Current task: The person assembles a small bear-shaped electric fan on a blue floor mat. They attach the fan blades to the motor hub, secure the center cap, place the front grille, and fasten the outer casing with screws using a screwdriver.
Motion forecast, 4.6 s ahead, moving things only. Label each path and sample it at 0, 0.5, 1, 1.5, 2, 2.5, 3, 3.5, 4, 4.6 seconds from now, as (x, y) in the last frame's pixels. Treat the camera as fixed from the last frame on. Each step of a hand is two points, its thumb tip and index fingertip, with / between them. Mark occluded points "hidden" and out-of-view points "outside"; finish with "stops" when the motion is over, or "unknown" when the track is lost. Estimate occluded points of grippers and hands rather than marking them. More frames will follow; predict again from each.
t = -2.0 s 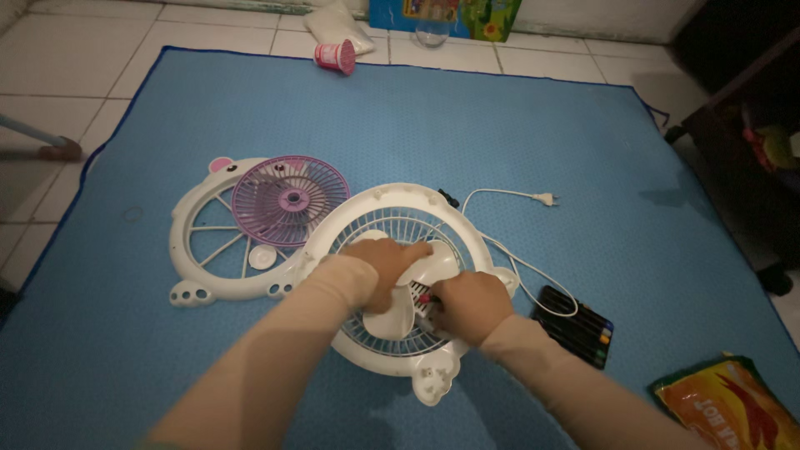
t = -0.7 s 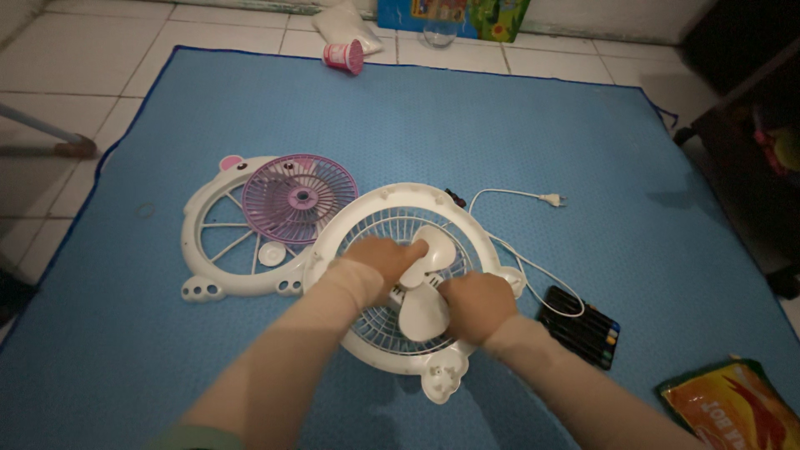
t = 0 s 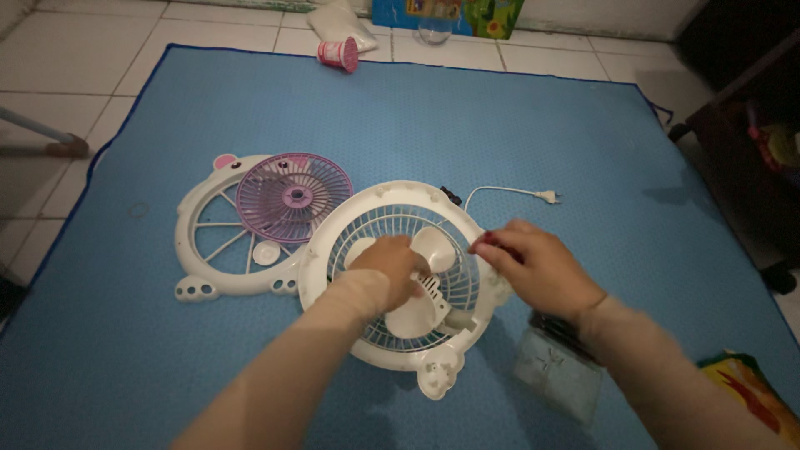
small black screwdriver with red cap: (482, 243) (454, 290) (463, 286) (461, 294) (463, 292) (458, 288) (465, 296) stops
left hand: (418, 296)/(430, 277) (417, 295)/(430, 290) (419, 292)/(427, 279) (376, 296)/(431, 274) (422, 305)/(433, 253) (398, 351)/(441, 262) (401, 322)/(415, 264) (393, 331)/(444, 249) (395, 334)/(438, 260) (399, 334)/(442, 248)
right hand: (480, 253)/(474, 252) (469, 284)/(466, 283) (475, 282)/(477, 282) (478, 281)/(476, 284) (470, 289)/(470, 286) (467, 289)/(465, 286) (474, 291)/(468, 284) (470, 294)/(466, 287) (467, 298)/(461, 292) (475, 297)/(466, 283)

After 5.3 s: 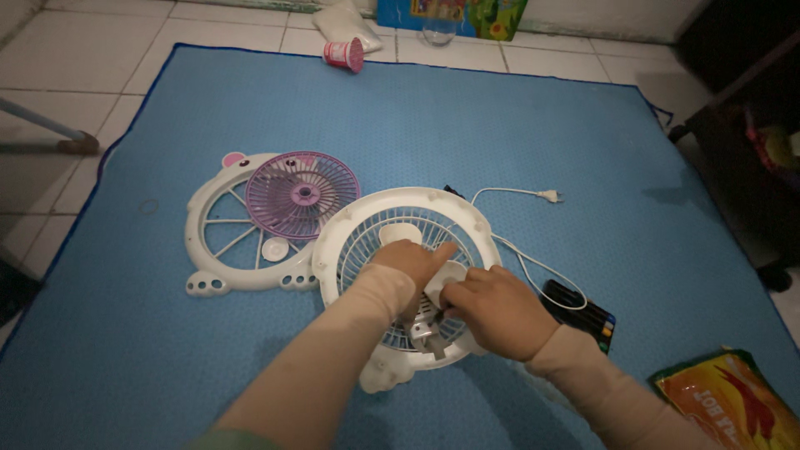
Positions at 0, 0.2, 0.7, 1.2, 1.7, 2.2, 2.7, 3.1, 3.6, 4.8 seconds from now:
left hand: (405, 320)/(448, 250) (408, 324)/(447, 252) (401, 321)/(452, 252) (406, 320)/(451, 247) (408, 312)/(453, 251) (412, 298)/(462, 256) (412, 310)/(452, 261) (407, 313)/(456, 258) (401, 317)/(454, 257) (398, 318)/(451, 257)
right hand: (451, 317)/(449, 307) (450, 317)/(451, 307) (458, 323)/(443, 316) (454, 332)/(450, 314) (432, 328)/(427, 321) (441, 333)/(441, 327) (442, 337)/(435, 333) (454, 329)/(444, 322) (442, 332)/(439, 327) (446, 329)/(439, 323)

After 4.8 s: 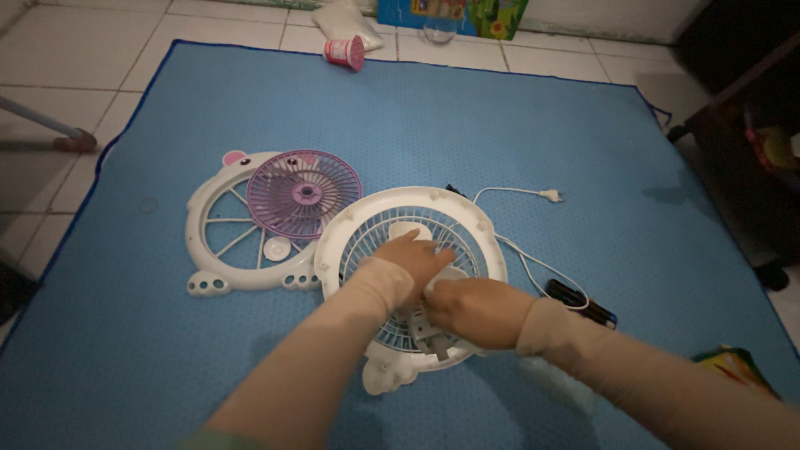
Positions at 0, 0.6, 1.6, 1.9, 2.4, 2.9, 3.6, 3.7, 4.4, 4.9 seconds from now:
left hand: (400, 317)/(452, 256) (404, 310)/(451, 256) (406, 308)/(450, 256) (413, 310)/(454, 252) (401, 314)/(453, 268) (406, 314)/(451, 254) (395, 326)/(406, 288) (410, 335)/(408, 281) (432, 323)/(413, 279) (419, 331)/(413, 302)
right hand: (448, 328)/(441, 322) (448, 328)/(440, 323) (449, 332)/(439, 324) (449, 309)/(446, 304) (445, 320)/(437, 316) (421, 342)/(415, 340) (425, 330)/(425, 321) (416, 327)/(399, 294) (425, 327)/(416, 309) (421, 328)/(424, 317)

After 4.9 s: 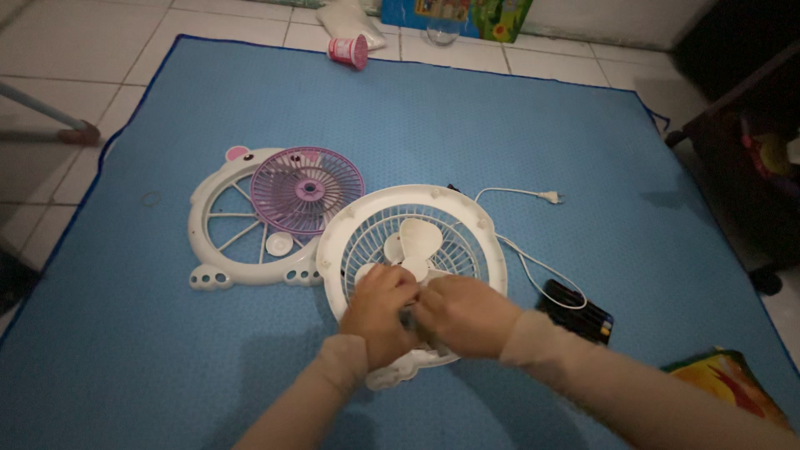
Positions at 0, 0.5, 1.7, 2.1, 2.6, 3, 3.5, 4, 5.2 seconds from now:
left hand: (424, 329)/(419, 300) (427, 325)/(425, 311) (434, 324)/(435, 281) (417, 328)/(432, 288) (438, 326)/(443, 276) (432, 338)/(444, 286) (375, 240)/(372, 194) (351, 255)/(339, 213) (389, 338)/(415, 261)
right hand: (425, 326)/(429, 315) (435, 321)/(429, 303) (451, 327)/(433, 308) (425, 337)/(425, 330) (433, 324)/(437, 309) (440, 335)/(431, 326) (440, 316)/(441, 305) (451, 321)/(455, 317) (435, 298)/(429, 293)

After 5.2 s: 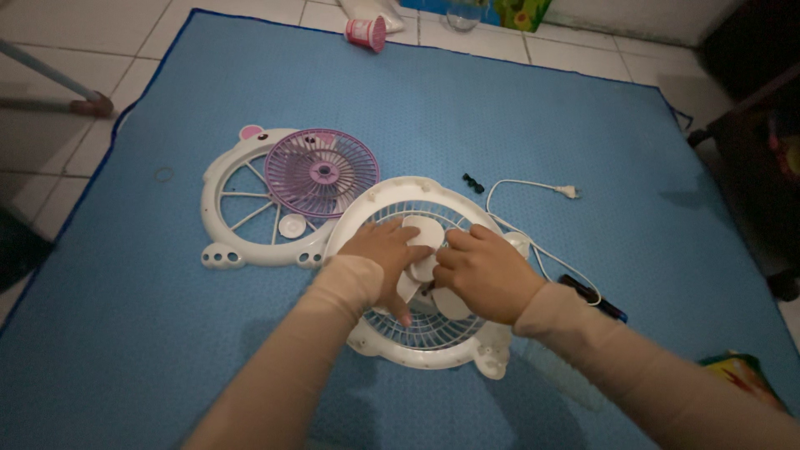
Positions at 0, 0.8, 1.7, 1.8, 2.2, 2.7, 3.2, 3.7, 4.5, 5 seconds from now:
small black screwdriver with red cap: hidden hidden hidden hidden hidden hidden hidden (463, 235) (449, 255) hidden
left hand: (401, 326)/(429, 250) (408, 325)/(424, 244) (412, 321)/(426, 247) (412, 321)/(426, 247) (410, 320)/(424, 246) (407, 316)/(423, 245) (393, 300)/(425, 242) (376, 283)/(419, 248) (415, 288)/(399, 269) (428, 288)/(441, 226)
right hand: (450, 288)/(444, 282) (433, 295)/(422, 288) (439, 297)/(433, 290) (435, 304)/(433, 295) (436, 292)/(424, 278) (440, 285)/(447, 279) (431, 287)/(427, 281) (472, 230)/(484, 239) (466, 255)/(460, 250) (452, 255)/(459, 253)

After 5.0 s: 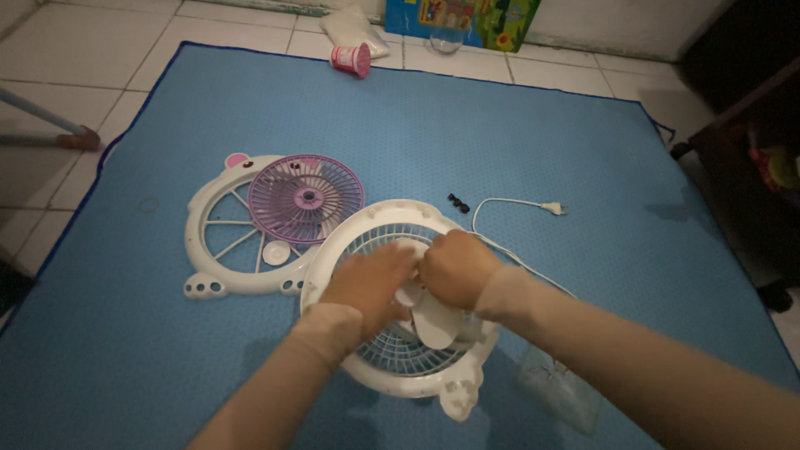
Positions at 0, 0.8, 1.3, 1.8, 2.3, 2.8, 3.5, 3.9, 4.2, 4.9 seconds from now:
left hand: (411, 315)/(423, 252) (399, 308)/(412, 291) (402, 307)/(417, 284) (420, 270)/(417, 240) (438, 276)/(428, 249) (434, 280)/(434, 249) (435, 275)/(447, 241) (415, 321)/(428, 245) (405, 316)/(419, 259) (398, 318)/(412, 288)
right hand: (436, 280)/(443, 277) (427, 286)/(414, 284) (430, 287)/(415, 287) (421, 285)/(410, 234) (440, 275)/(426, 265) (428, 272)/(425, 260) (445, 275)/(431, 269) (439, 282)/(431, 278) (428, 280)/(423, 276) (427, 290)/(422, 287)

